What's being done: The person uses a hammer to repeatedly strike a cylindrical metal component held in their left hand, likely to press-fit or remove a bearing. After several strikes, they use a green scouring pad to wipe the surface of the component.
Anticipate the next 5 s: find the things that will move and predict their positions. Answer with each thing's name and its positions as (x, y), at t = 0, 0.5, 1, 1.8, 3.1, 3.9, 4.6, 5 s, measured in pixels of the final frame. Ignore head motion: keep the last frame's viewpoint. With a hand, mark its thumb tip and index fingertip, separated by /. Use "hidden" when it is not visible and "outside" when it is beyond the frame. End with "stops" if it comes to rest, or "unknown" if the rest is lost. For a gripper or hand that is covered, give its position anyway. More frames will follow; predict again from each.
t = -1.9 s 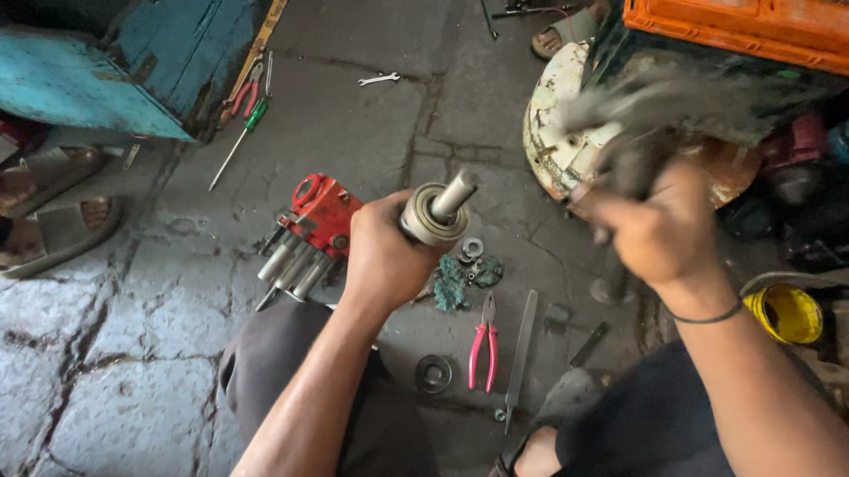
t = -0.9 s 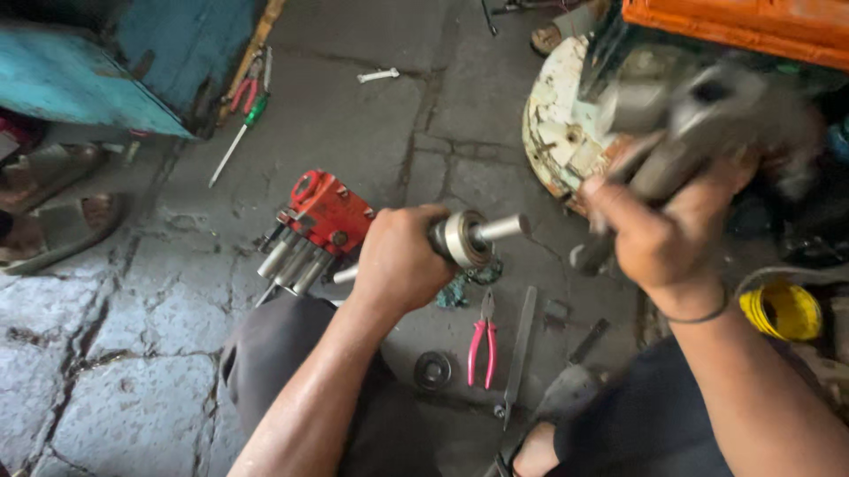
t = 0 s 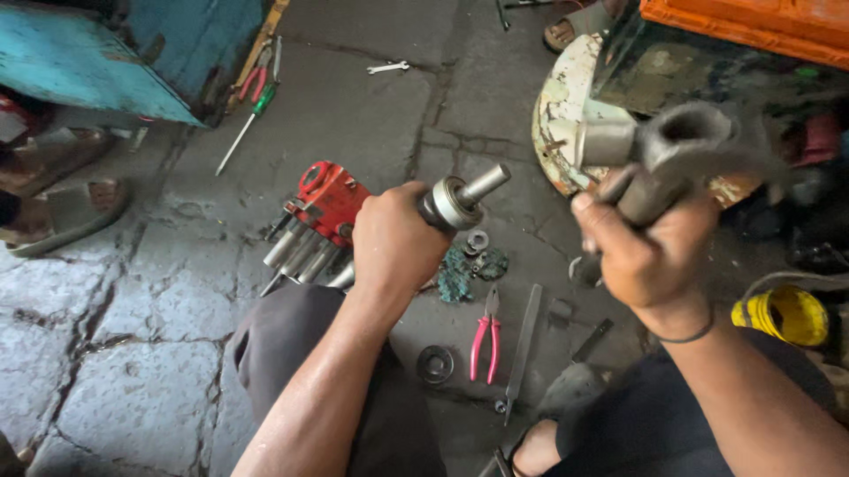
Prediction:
steel crankshaft with bearing: (432, 212) (428, 207) (437, 210) (451, 228) (465, 255) (406, 186) (408, 158) (412, 155)
steel claw hammer: (647, 196) (610, 209) (570, 198) (594, 188) (577, 216) (678, 146) (654, 148) (658, 127)
left hand: (446, 217)/(432, 202) (459, 208)/(437, 186) (474, 218)/(460, 189) (494, 240)/(474, 205) (462, 261)/(468, 239) (424, 178)/(430, 174) (451, 173)/(424, 174) (430, 184)/(416, 186)
right hand: (573, 205)/(583, 202) (571, 210)/(573, 193) (552, 221)/(559, 193) (573, 205)/(571, 207) (566, 211)/(555, 186) (636, 151)/(640, 150) (609, 161)/(613, 147) (613, 126)/(621, 125)

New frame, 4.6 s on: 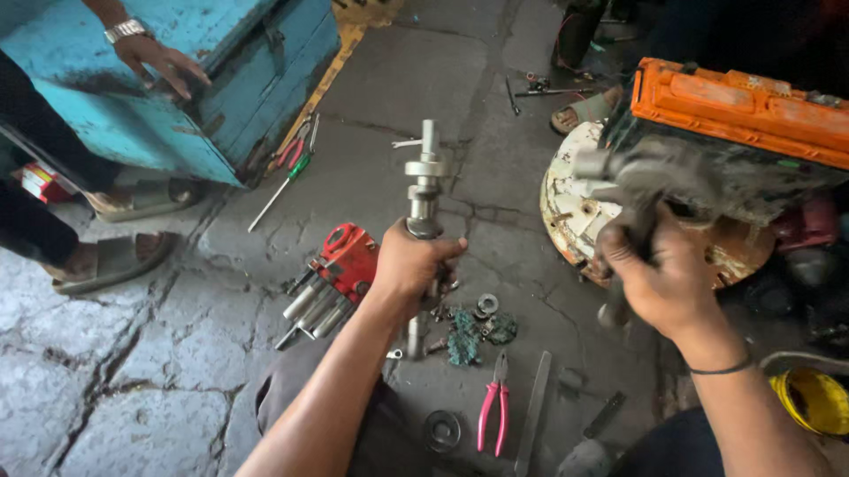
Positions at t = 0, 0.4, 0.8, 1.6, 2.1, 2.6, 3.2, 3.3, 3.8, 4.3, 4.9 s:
steel claw hammer: (635, 228) (638, 210) (661, 206) (613, 224) (639, 225) (691, 209) (570, 250) (556, 251) (587, 220) (591, 213) (620, 210)
left hand: (460, 241)/(437, 240) (441, 249)/(429, 249) (441, 238)/(427, 226) (410, 239)/(398, 218) (411, 244)/(399, 219) (418, 247)/(408, 218) (435, 241)/(425, 223) (435, 242)/(423, 222) (424, 253)/(420, 227) (427, 265)/(426, 230) (418, 251)/(410, 226)
right hand: (597, 237)/(600, 225) (599, 208)/(606, 207) (620, 195)/(632, 198) (583, 219)/(591, 224) (602, 213)/(616, 211) (633, 199)/(645, 214) (544, 256)/(552, 254) (533, 265)/(541, 258) (556, 241)/(566, 237) (562, 222)/(570, 220) (586, 216)/(605, 208)

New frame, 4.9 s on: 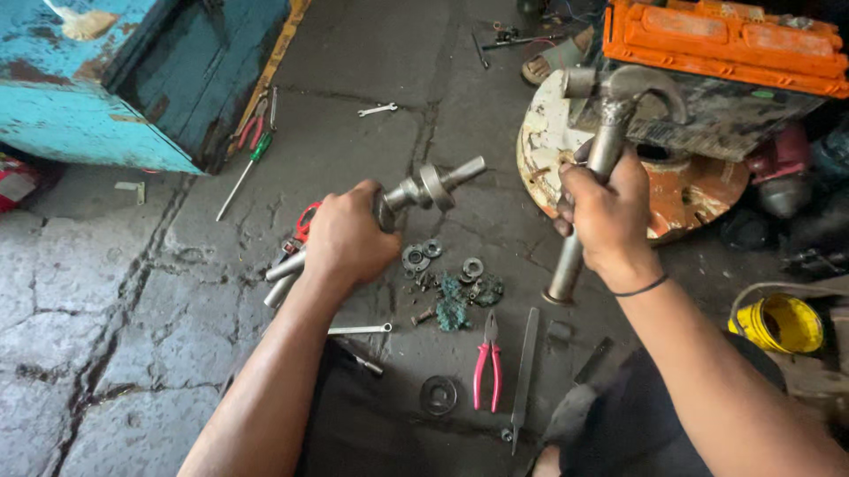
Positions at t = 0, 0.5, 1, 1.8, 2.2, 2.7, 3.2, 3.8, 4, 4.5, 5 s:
steel crankshaft with bearing: (385, 209) (379, 201) (370, 192) (374, 202) (397, 214) (400, 231) (413, 240) (390, 210) (387, 198) (380, 196) (377, 200)
steel claw hammer: (600, 162) (642, 150) (594, 162) (599, 162) (528, 194) (533, 197) (537, 193) (588, 175) (582, 179) (593, 190) (552, 200)
left hand: (392, 225)/(381, 200) (384, 219)/(373, 203) (393, 197)/(367, 196) (392, 223)/(378, 198) (409, 235)/(400, 209) (410, 248)/(407, 208) (416, 260)/(419, 221) (395, 231)/(388, 201) (393, 220)/(384, 199) (384, 218)/(372, 201) (394, 207)/(372, 201)
right hand: (564, 172)/(584, 162) (589, 156)/(603, 163) (553, 173)/(569, 162) (567, 162)/(578, 159) (509, 214)/(514, 189) (520, 222)/(511, 196) (532, 213)/(518, 192) (556, 180)/(564, 157) (547, 190)/(561, 182) (544, 183)/(556, 182) (517, 210)/(528, 206)

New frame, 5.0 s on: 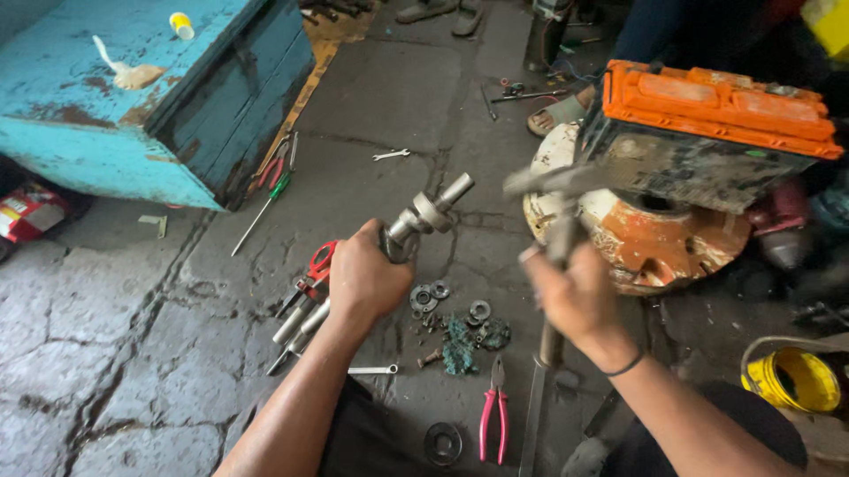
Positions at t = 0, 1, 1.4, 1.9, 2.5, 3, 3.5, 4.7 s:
steel crankshaft with bearing: (394, 240) (410, 249) (417, 264) (424, 264) (389, 232) (381, 230) (392, 240) (408, 249)
steel claw hammer: (560, 245) (543, 242) (615, 237) (567, 235) (523, 274) (567, 222) (560, 230) (593, 233)
left hand: (410, 247)/(389, 240) (425, 275)/(416, 236) (426, 290)/(424, 255) (430, 287)/(426, 258) (409, 255)/(395, 230) (400, 240)/(375, 233) (392, 263)/(379, 243) (414, 265)/(411, 238)
right hand: (527, 254)/(537, 250) (531, 259)/(539, 247) (584, 207)/(585, 216) (559, 242)/(563, 224) (517, 288)/(518, 271) (544, 242)/(556, 232) (537, 254)/(550, 245) (558, 242)/(568, 232)

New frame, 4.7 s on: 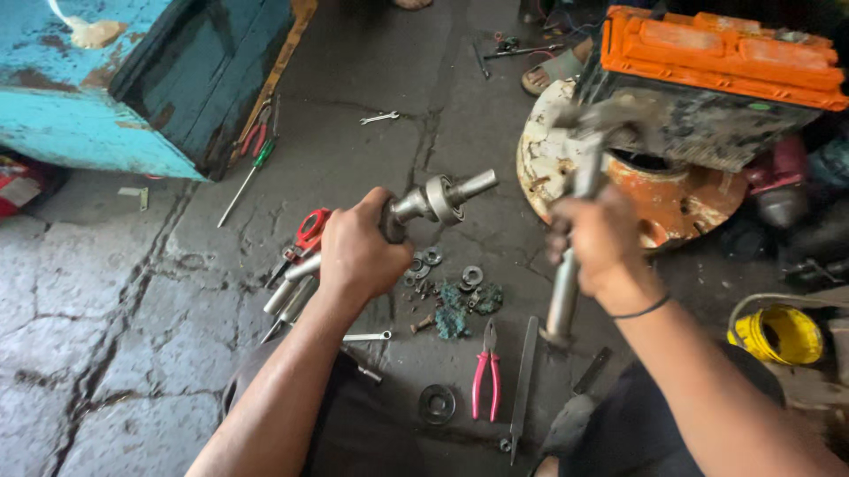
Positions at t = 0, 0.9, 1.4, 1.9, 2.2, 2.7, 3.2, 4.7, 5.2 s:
steel crankshaft with bearing: (391, 219) (376, 204) (371, 209) (402, 227) (407, 239) (389, 222) (375, 217) (398, 221) (392, 213)
steel claw hammer: (584, 196) (596, 182) (597, 188) (567, 193) (632, 171) (618, 176) (651, 173) (619, 176) (574, 197)
left hand: (398, 235)/(394, 206) (392, 223)/(379, 197) (386, 228)/(370, 212) (416, 255)/(410, 213) (420, 265)/(416, 225) (406, 251)/(395, 211) (392, 242)/(376, 211) (412, 246)/(403, 208) (395, 235)/(394, 211)
right hand: (547, 207)/(557, 196) (546, 197)/(565, 197) (540, 189)/(550, 190) (548, 210)/(551, 209) (592, 176)/(606, 177) (579, 186)/(596, 176) (586, 178)/(603, 176) (557, 202)/(563, 183) (546, 206)/(552, 196)

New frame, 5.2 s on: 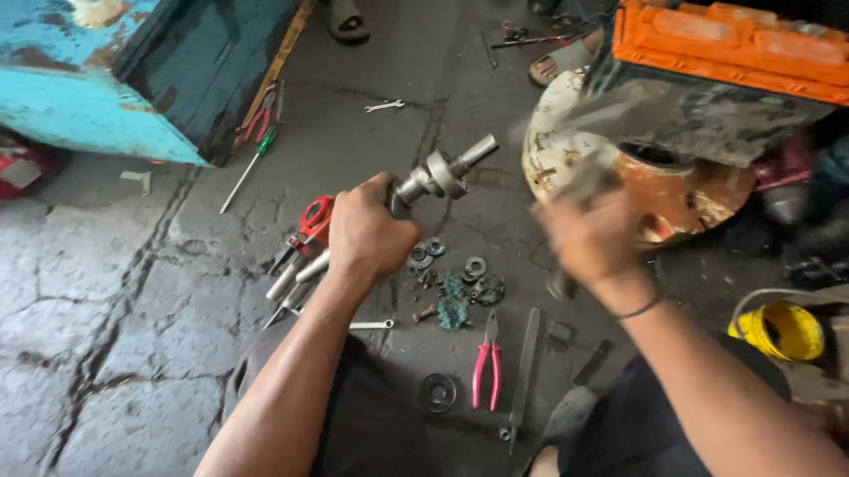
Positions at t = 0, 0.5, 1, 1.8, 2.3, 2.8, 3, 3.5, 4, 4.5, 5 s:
steel crankshaft with bearing: (398, 199) (397, 217) (393, 209) (393, 206) (397, 211) (394, 208) (389, 214) (396, 210) (384, 207) (402, 212) (380, 209)
steel claw hammer: (584, 186) (531, 204) (538, 214) (677, 159) (673, 154) (629, 175) (564, 193) (599, 173) (620, 169) (596, 174) (637, 157)
left hand: (401, 221)/(400, 197) (404, 236)/(404, 195) (404, 221)/(396, 202) (390, 229)/(391, 197) (408, 233)/(401, 197) (395, 231)/(391, 201) (390, 238)/(385, 211) (403, 235)/(397, 202) (398, 220)/(388, 195) (410, 236)/(403, 205) (396, 225)/(383, 201)
right hand: (554, 194)/(561, 184) (546, 198)/(558, 189) (524, 232)/(540, 228) (616, 165)/(622, 163) (630, 144)/(636, 154) (578, 179)/(587, 193) (537, 219)/(575, 226) (574, 195)/(578, 189) (585, 183)/(595, 184) (571, 190)/(575, 172) (599, 171)/(608, 177)

